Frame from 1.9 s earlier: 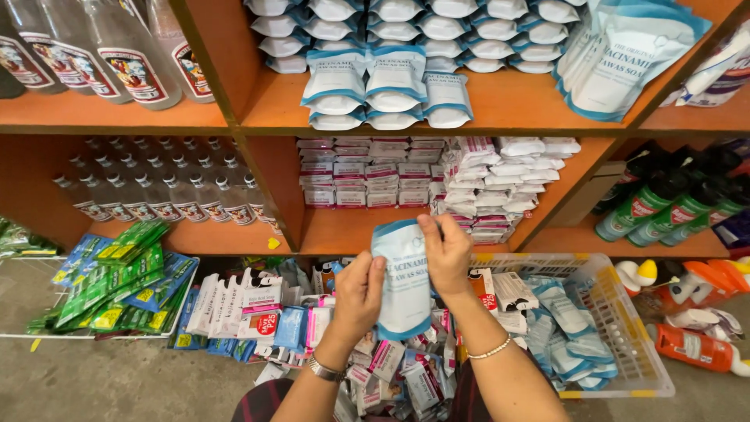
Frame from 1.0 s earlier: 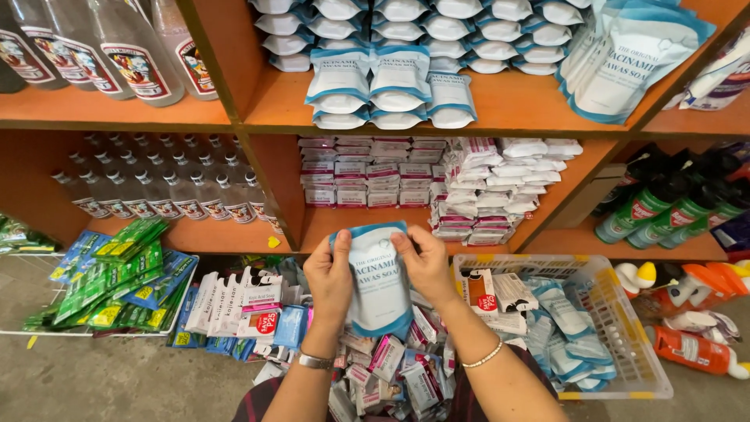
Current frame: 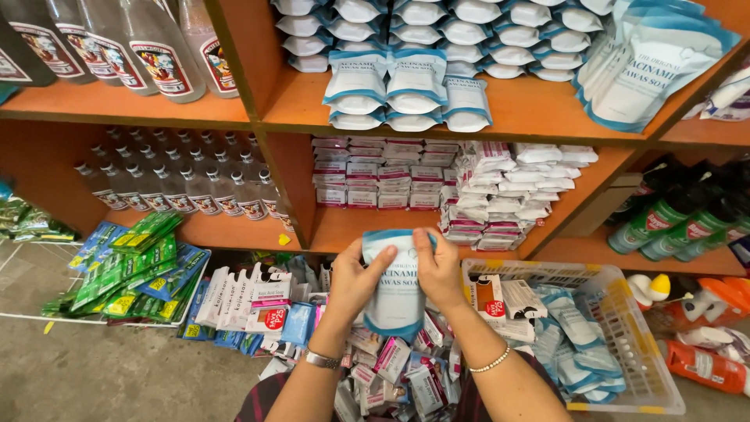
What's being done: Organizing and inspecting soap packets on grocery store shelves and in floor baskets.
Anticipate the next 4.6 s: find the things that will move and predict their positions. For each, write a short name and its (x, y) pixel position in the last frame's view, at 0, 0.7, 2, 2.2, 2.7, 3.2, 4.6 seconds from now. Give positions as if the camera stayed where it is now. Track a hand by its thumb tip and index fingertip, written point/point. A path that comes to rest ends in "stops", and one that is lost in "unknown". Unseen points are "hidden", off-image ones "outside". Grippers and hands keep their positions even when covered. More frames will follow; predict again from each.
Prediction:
blue and white soap pouch: (395, 282) (395, 291) (390, 255) (395, 251) (403, 231) (371, 223) (398, 278)
left hand: (388, 247)/(384, 240) (381, 249)/(387, 249) (361, 235)/(368, 253) (369, 241)/(374, 256) (411, 273)/(383, 223) (382, 254)/(383, 234) (392, 244)/(382, 250)
right hand: (415, 235)/(409, 244) (405, 253)/(401, 255) (422, 233)/(405, 243) (424, 229)/(409, 241) (429, 221)/(418, 225) (395, 255)/(388, 233) (426, 235)/(418, 253)

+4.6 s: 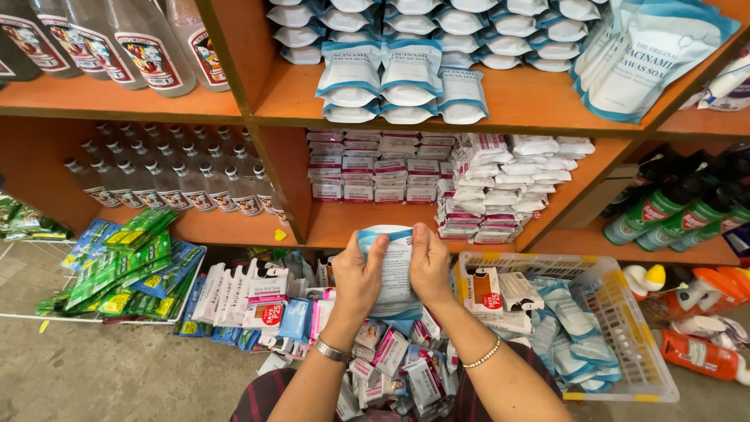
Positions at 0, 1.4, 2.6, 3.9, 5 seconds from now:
blue and white soap pouch: (393, 272) (385, 248) (396, 284) (413, 262) (495, 259)
left hand: (385, 237)/(376, 244) (358, 232)/(362, 243) (369, 236)/(365, 254) (409, 300)/(401, 256) (381, 240)/(378, 195)
right hand: (420, 227)/(412, 246) (416, 222)/(411, 234) (419, 228)/(410, 243) (416, 302)/(419, 245) (458, 232)/(449, 196)

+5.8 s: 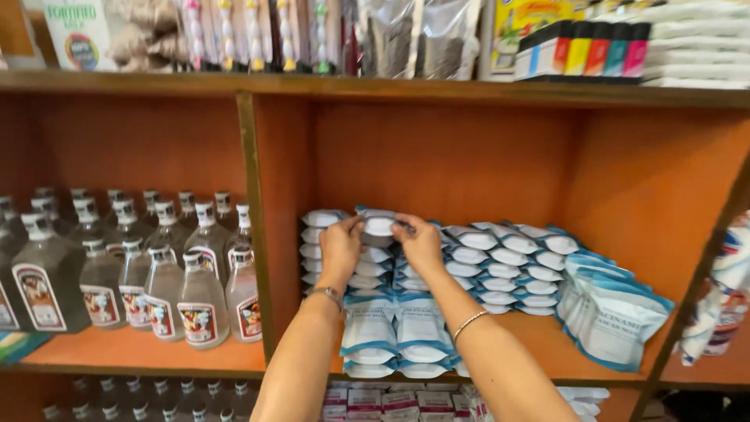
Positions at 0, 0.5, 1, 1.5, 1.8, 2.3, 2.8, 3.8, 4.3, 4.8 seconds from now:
blue and white soap pouch: (422, 326) (422, 326) (426, 342) (449, 316) (446, 229) (429, 230) (428, 231) (417, 228) stops
blue and white soap pouch: (483, 359) (483, 359) (483, 359) (483, 359) (483, 359) (483, 359) (483, 359) (512, 301) (475, 227) (475, 228)
left hand: (362, 222)/(362, 217) (361, 230)/(361, 229) (410, 377)/(412, 350) (442, 354)/(440, 329) (433, 250)/(436, 229) (418, 238)/(420, 230) (412, 249)/(414, 226) (514, 338)/(516, 298) (469, 238)/(468, 214) (466, 245)/(471, 215)
right hand: (392, 227)/(395, 217) (392, 235)/(397, 222) (437, 387)/(426, 351) (476, 352)/(471, 325) (460, 258)/(461, 233) (444, 244)/(440, 225) (451, 262)/(448, 234) (539, 329)/(538, 298) (482, 240)/(483, 214) (486, 248)/(488, 218)

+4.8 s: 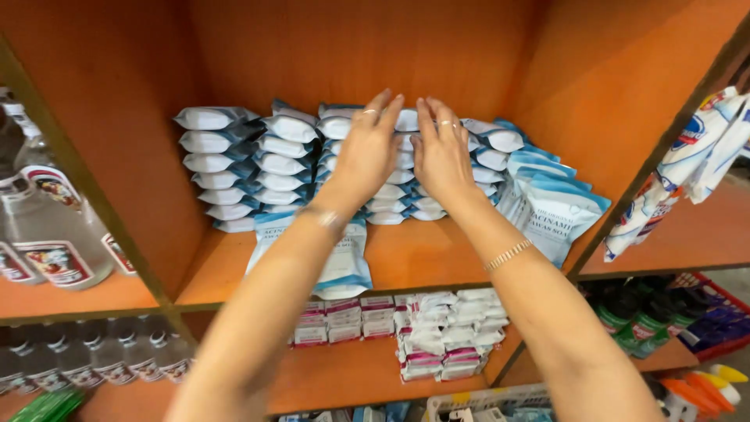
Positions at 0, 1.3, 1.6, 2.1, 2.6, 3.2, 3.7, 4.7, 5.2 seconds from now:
blue and white soap pouch: (345, 260) (475, 111) (463, 118) stops
blue and white soap pouch: (272, 240) (272, 240) (272, 240) (272, 240) (271, 272) (529, 139) (533, 113) (519, 117) (519, 117)
blue and white soap pouch: (281, 304) (281, 304) (281, 304) (281, 304) (281, 304) (281, 304) (281, 304) (286, 293) (285, 280)
left hand: (391, 140)/(396, 101) (463, 132)/(475, 108) (441, 132)/(453, 112) (336, 226)/(340, 208) (266, 303)/(266, 267) (476, 195)/(493, 158) (506, 117)/(515, 104) (290, 339)/(272, 265) (286, 297)/(284, 274)
right hand: (415, 143)/(418, 105) (484, 135)/(492, 109) (467, 137)/(468, 112) (428, 173)/(430, 148) (296, 290)/(293, 265) (535, 184)/(538, 170) (545, 114)/(541, 110) (316, 318)/(308, 280) (315, 286)/(308, 275)

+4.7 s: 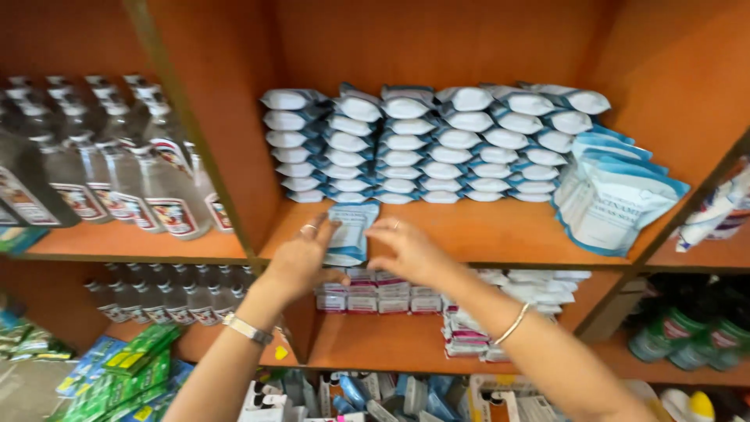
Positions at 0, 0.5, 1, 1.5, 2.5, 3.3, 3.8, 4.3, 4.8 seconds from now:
blue and white soap pouch: (349, 233) (353, 220) (319, 64) (306, 61) hidden hidden hidden hidden hidden
left hand: (346, 282)/(336, 219) (346, 245)/(346, 225) (306, 92)/(298, 64) (310, 107)/(308, 69) (306, 271)/(307, 252) (339, 383)/(333, 356) outside outside outside
right hand: (370, 266)/(366, 233) (371, 239)/(366, 229) (341, 104)/(337, 76) (339, 69)/(337, 60) unknown

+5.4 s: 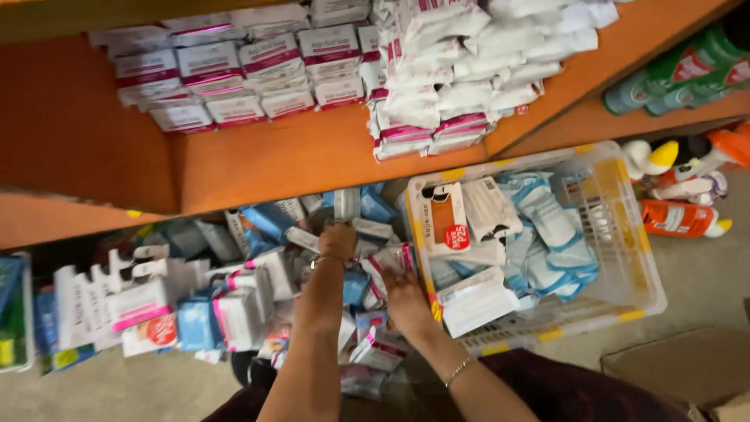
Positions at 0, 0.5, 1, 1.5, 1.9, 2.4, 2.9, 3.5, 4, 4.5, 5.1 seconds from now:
blue and white soap pouch: hidden hidden hidden (391, 277) (482, 253) (481, 262) (468, 267) (457, 334) stops
blue and white soap pouch: hidden hidden hidden hidden hidden hidden hidden (382, 244) (352, 333) (329, 301) (309, 269)
left hand: (352, 229)/(349, 231) (348, 234)/(331, 218) (347, 223)/(344, 226) (370, 251)/(370, 243) (364, 217)/(360, 219) (369, 231)/(368, 235) (368, 230)/(366, 236) (345, 234)/(351, 227) (310, 312)/(306, 304) (277, 288)/(290, 270) (291, 282)/(287, 264)
right hand: (395, 291)/(388, 270) (401, 297)/(393, 272) (403, 288)/(395, 267) (399, 261)/(414, 225) (495, 226)/(492, 227) (489, 245)/(486, 246) (478, 244)/(479, 242) (431, 246)/(431, 206) (374, 322)/(377, 280) (359, 270)/(364, 273) (349, 266)/(337, 235)

